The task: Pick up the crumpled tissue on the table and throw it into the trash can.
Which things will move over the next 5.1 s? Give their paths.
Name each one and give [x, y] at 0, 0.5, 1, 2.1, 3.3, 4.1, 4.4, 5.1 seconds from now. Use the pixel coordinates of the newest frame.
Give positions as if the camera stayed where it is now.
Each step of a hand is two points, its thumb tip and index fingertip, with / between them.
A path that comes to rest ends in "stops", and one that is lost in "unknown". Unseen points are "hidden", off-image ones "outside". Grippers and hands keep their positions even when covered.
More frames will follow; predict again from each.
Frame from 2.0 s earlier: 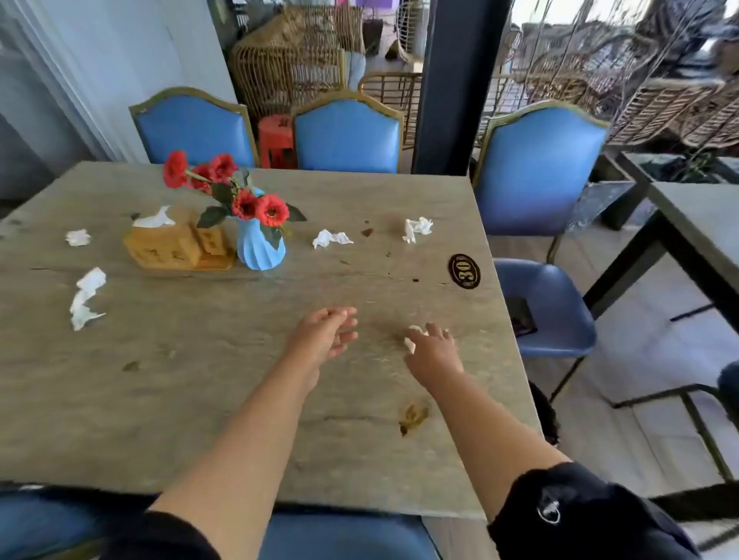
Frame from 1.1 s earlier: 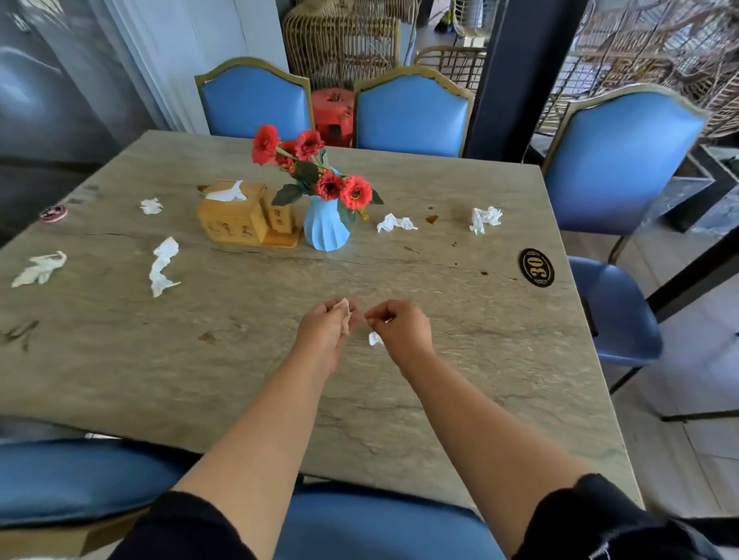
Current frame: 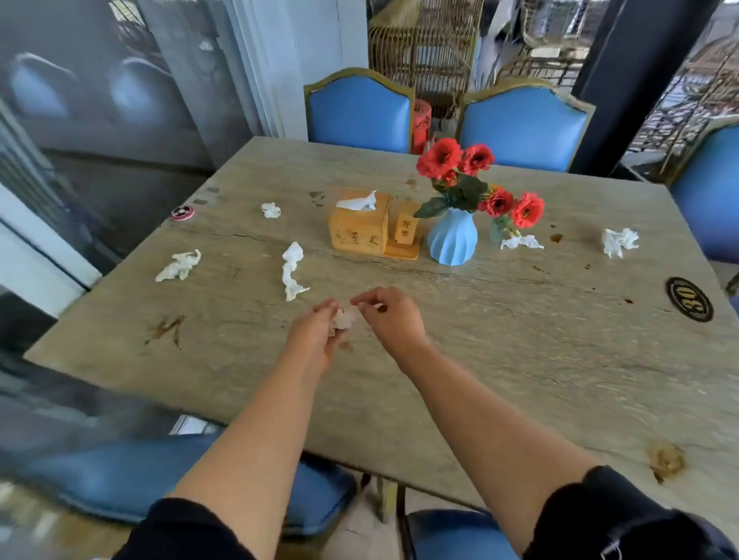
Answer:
crumpled white tissue: [343, 319] [249, 285] [230, 299] [152, 253] [234, 207] [276, 242] [332, 304] [709, 439]
long twisted white tissue: [292, 271] [287, 264] [248, 275] hidden hidden hidden hidden hidden
left hand: [336, 303]/[341, 302] [250, 275]/[250, 271] [232, 288]/[231, 280] [165, 242]/[163, 230] [245, 194]/[243, 197] [295, 219]/[309, 227] [359, 284]/[367, 282] [696, 367]/[728, 374]
right hand: [362, 302]/[352, 300] [294, 281]/[279, 255] [252, 270]/[256, 263] [195, 267]/[192, 265] [270, 217]/[268, 216] [287, 241]/[285, 236] [371, 307]/[374, 293] outside/[710, 384]

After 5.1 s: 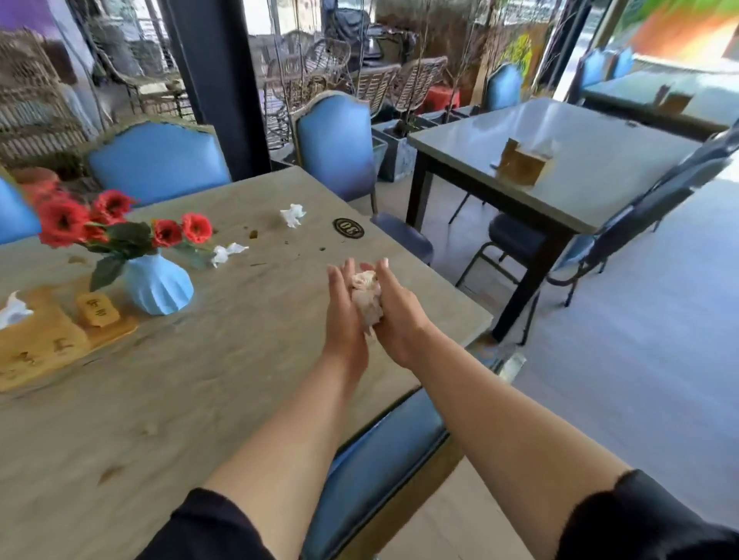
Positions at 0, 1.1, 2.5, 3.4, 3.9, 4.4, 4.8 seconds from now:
crumpled white tissue: [366, 297] [494, 233] [446, 261] hidden hidden hidden hidden
elongated crumpled white tissue: [227, 253] [227, 253] [227, 253] [227, 253] [231, 249] [279, 206] [318, 200]
left hand: [338, 265]/[359, 258] [456, 237]/[464, 230] [416, 247]/[415, 243] [278, 222]/[279, 213] [224, 254]/[219, 250] [275, 203]/[273, 196] [302, 206]/[293, 203]
right hand: [380, 261]/[358, 269] [480, 229]/[485, 231] [422, 239]/[417, 240] [302, 205]/[297, 204] [261, 214]/[254, 211] [270, 193]/[263, 205] [310, 191]/[305, 190]

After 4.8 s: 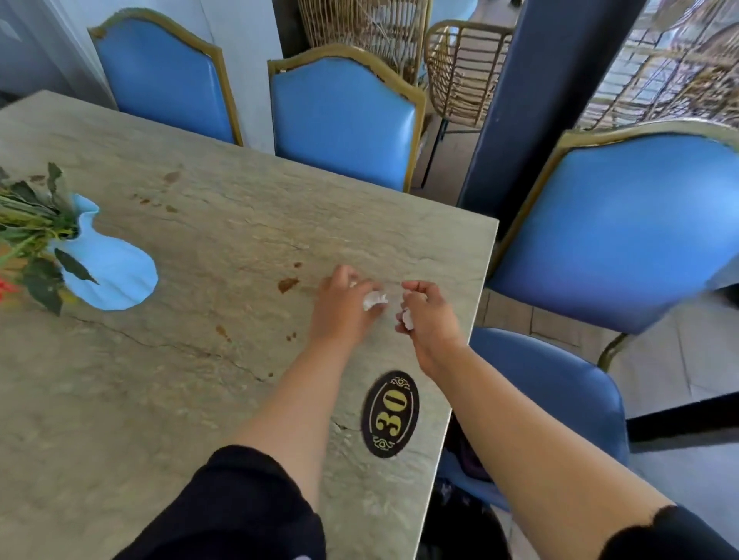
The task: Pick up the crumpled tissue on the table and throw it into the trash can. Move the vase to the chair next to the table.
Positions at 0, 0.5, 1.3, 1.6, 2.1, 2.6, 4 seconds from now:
elongated crumpled white tissue: [406, 318] [465, 365] outside outside hidden hidden hidden
crumpled white tissue: [373, 300] [449, 350] hidden hidden hidden hidden hidden
left hand: [380, 303]/[378, 285] [453, 352]/[450, 332] outside outside outside outside [99, 323]/[99, 299]
right hand: [408, 295]/[402, 286] [469, 341]/[454, 328] outside outside/[481, 553] [520, 559]/[502, 546] [417, 520]/[392, 518] [120, 293]/[136, 240]

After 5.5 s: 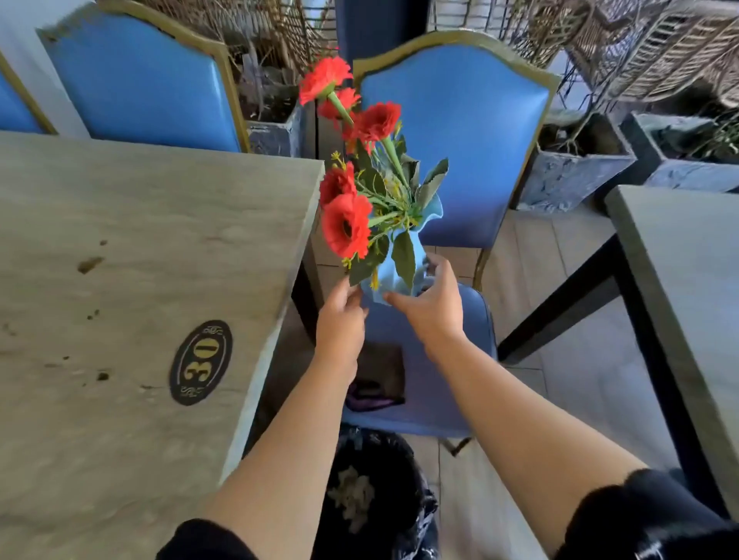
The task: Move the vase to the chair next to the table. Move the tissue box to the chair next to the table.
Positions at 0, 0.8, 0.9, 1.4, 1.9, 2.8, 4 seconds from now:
blue vase with red flowers: [398, 259] [401, 288] [399, 289] [392, 276] stops
left hand: [362, 304]/[370, 274] [386, 315]/[385, 304] [385, 318]/[388, 308] [366, 354]/[371, 333] [200, 496]/[217, 466] outside outside
right hand: [384, 291]/[418, 259] [390, 307]/[408, 287] [391, 311]/[408, 288] [406, 342]/[424, 315] [277, 498]/[286, 448] outside outside

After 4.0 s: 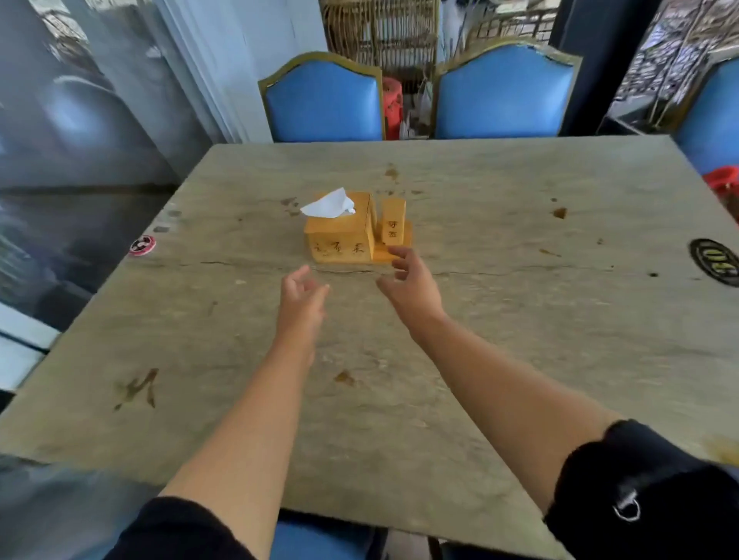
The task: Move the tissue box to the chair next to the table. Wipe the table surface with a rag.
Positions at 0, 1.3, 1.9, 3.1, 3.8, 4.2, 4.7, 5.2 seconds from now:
wooden tissue box: [348, 229] [402, 233] outside outside outside outside outside outside
left hand: [324, 284]/[308, 266] [370, 229]/[366, 227] outside/[733, 332] outside outside outside outside/[738, 302] [719, 333]/[698, 320]
right hand: [379, 276]/[390, 246] [412, 239]/[433, 222] outside outside outside outside outside [724, 311]/[729, 321]

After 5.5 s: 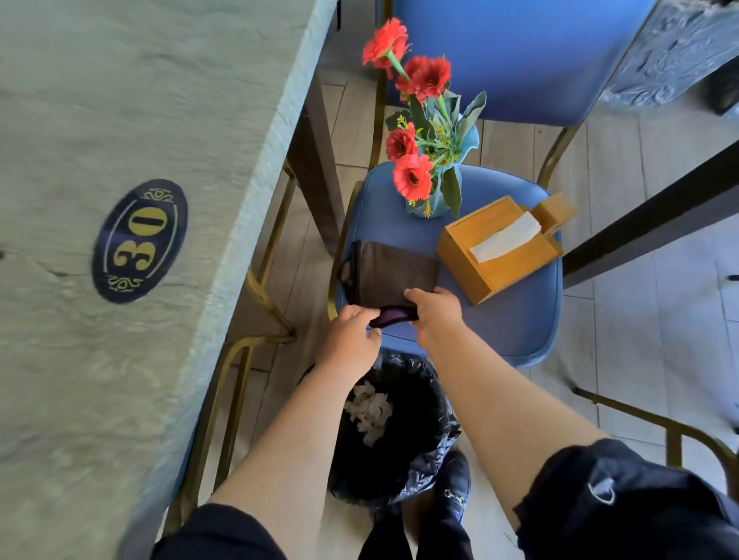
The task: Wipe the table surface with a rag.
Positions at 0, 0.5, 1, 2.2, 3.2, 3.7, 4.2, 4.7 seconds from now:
brown and purple rag: [390, 281] [399, 341] outside hidden outside outside outside outside
left hand: [375, 323]/[375, 305] [347, 286]/[365, 268] [397, 555]/[399, 533] unknown
right hand: [401, 292]/[413, 289] [422, 316]/[411, 301] [584, 500]/[494, 436] unknown

